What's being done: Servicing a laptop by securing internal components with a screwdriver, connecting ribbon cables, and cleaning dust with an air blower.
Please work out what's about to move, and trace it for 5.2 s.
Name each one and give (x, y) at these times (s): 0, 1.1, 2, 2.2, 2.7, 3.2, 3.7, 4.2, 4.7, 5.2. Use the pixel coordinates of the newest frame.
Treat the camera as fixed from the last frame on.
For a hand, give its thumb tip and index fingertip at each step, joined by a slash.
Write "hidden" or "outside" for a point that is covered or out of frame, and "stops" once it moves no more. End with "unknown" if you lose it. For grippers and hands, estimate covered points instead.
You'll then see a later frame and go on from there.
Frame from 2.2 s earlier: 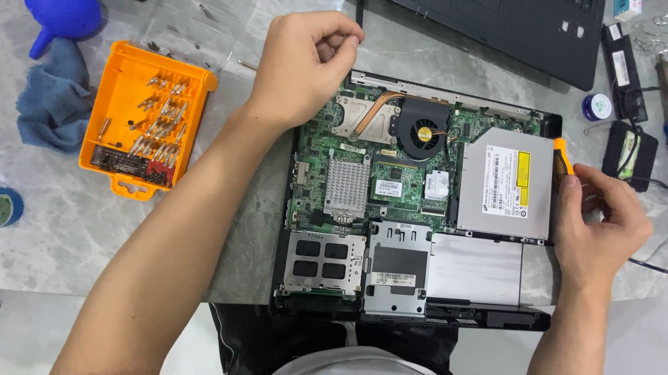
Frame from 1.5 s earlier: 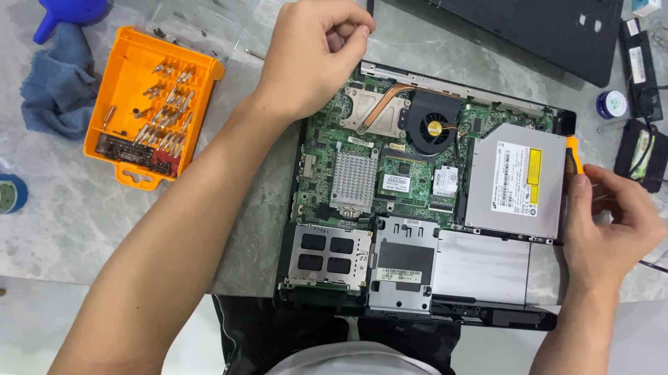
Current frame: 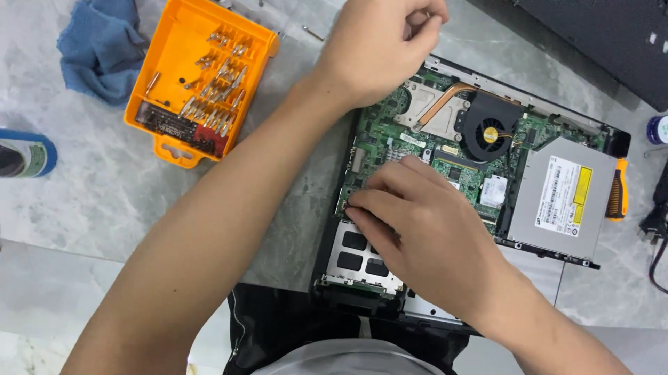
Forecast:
small circuit board with black cable and white connector: (366, 212) (366, 212) (366, 212) (359, 211) (367, 207) (359, 216) (369, 218) (367, 211) (368, 229) (462, 264)
right hand: (348, 208)/(349, 205) (353, 207)/(357, 213) (417, 194)/(394, 186) (371, 215)/(357, 202) (370, 205)/(362, 209) (363, 209)/(359, 220) (369, 218)/(370, 223) (405, 210)/(389, 208) (369, 234)/(361, 234) (464, 284)/(482, 270)

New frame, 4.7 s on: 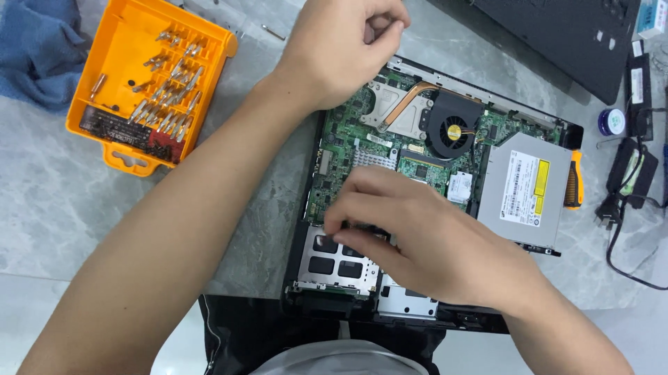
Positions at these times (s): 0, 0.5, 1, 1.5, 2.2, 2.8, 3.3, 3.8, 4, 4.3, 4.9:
small circuit board with black cable and white connector: (340, 231) (436, 260) (443, 258) (438, 267) (439, 265) (438, 266) (443, 258) (442, 270) (449, 276) (446, 293) (355, 215)
right hand: (337, 237)/(329, 238) (433, 281)/(450, 266) (437, 272)/(449, 241) (447, 265)/(444, 261) (450, 262)/(445, 251) (449, 260)/(445, 243) (456, 258)/(449, 251) (432, 263)/(446, 266) (432, 266)/(454, 271) (439, 280)/(445, 268) (366, 225)/(364, 223)

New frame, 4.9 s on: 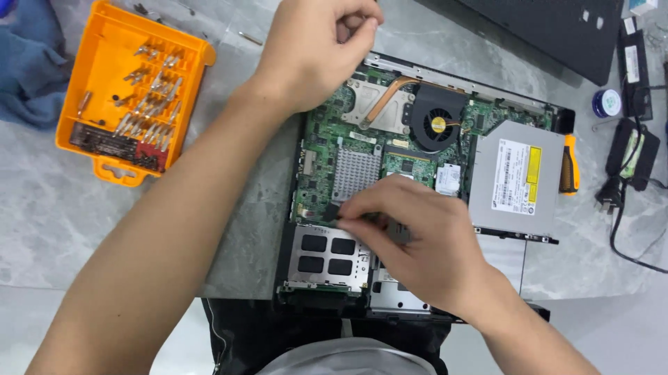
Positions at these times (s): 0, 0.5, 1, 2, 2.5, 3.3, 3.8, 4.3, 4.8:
small circuit board with black cable and white connector: (334, 214) (317, 215) (318, 216) (310, 213) (307, 213) (316, 212) stops
left hand: (370, 23)/(379, 26) (371, 22)/(376, 34) (371, 22)/(374, 37) (366, 22)/(361, 42) (367, 23)/(374, 34) (368, 25)/(376, 36) (369, 26)/(368, 44) (367, 27)/(380, 33) (372, 26)/(381, 36)
right hand: (346, 223)/(344, 221) (320, 220)/(315, 211) (318, 213)/(319, 221) (301, 214)/(309, 219) (293, 215)/(293, 214) (305, 212)/(300, 207) (324, 209)/(349, 234) (357, 214)/(373, 236) (335, 210)/(369, 244)

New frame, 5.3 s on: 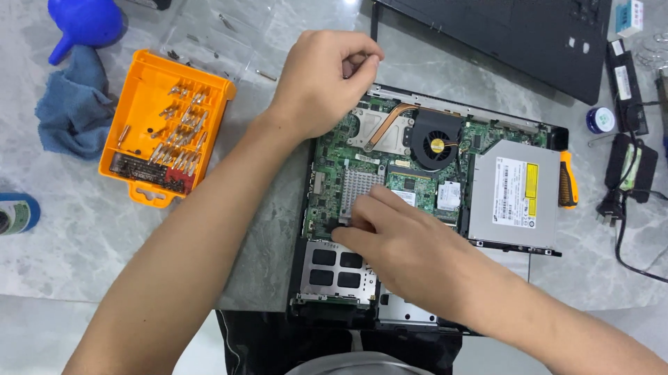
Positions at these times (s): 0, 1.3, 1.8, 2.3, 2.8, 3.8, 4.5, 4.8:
blue rubber air blower: (86, 19) (86, 19) (86, 19) (86, 19) (86, 19) (86, 19) (108, 25) outside
left hand: (373, 59)/(379, 72) (375, 58)/(384, 62) (374, 61)/(385, 60) (370, 59)/(376, 60) (376, 63)/(383, 62) (333, 40)/(342, 23) (128, 54)/outside (191, 42)/outside
right hand: (378, 241)/(347, 241) (308, 231)/(307, 231) (305, 234)/(319, 236) (652, 93)/(643, 92) (645, 114)/(631, 118) (585, 117)/(581, 125) (606, 119)/(597, 132) (614, 117)/(604, 124)

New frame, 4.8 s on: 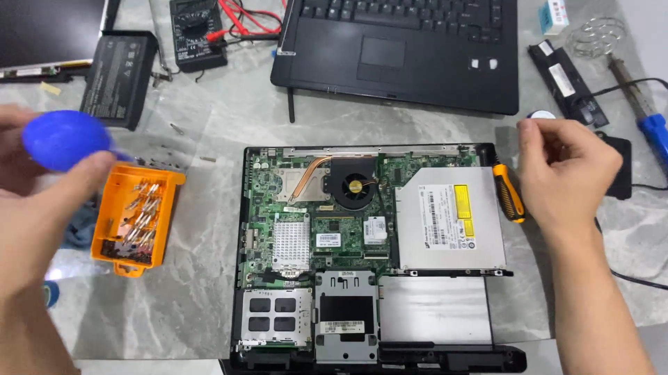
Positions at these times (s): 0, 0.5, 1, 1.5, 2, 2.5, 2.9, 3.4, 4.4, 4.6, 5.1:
blue rubber air blower: (66, 141) (251, 184) (253, 195) (271, 202) (272, 211) (292, 236) (304, 236) (317, 243) (336, 273) stops
left hand: (110, 161)/(48, 120) (272, 205)/(259, 181) (269, 209)/(264, 182) (288, 221)/(280, 186) (282, 217)/(281, 201) (305, 244)/(307, 222) (313, 248)/(319, 221) (327, 261)/(329, 229) (339, 285)/(354, 263) (329, 287)/(350, 297) (337, 280)/(348, 277)
right hand: (529, 122)/(522, 130) (528, 123)/(523, 127) (524, 120)/(519, 124) (521, 119)/(520, 125) (521, 119)/(518, 123) (522, 118)/(520, 125) (520, 116)/(513, 124) (515, 114)/(510, 128) stops

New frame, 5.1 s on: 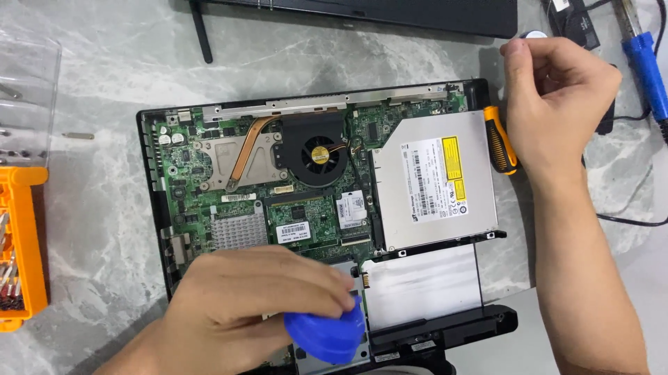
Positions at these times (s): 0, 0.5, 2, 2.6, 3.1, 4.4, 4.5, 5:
blue rubber air blower: (326, 330) (306, 298) (165, 179) (131, 157) (152, 180) (197, 196) (202, 203) (186, 193)
left hand: (323, 314)/(339, 309) (312, 295)/(319, 272) (187, 178)/(165, 173) (169, 174)/(131, 126) (184, 182)/(166, 172) (220, 211)/(213, 183) (211, 206)/(213, 192) (196, 193)/(199, 177)
right hand: (514, 40)/(507, 59) (514, 40)/(506, 57) (553, 34)/(540, 47) (538, 36)/(528, 48) (541, 33)/(526, 50) stops

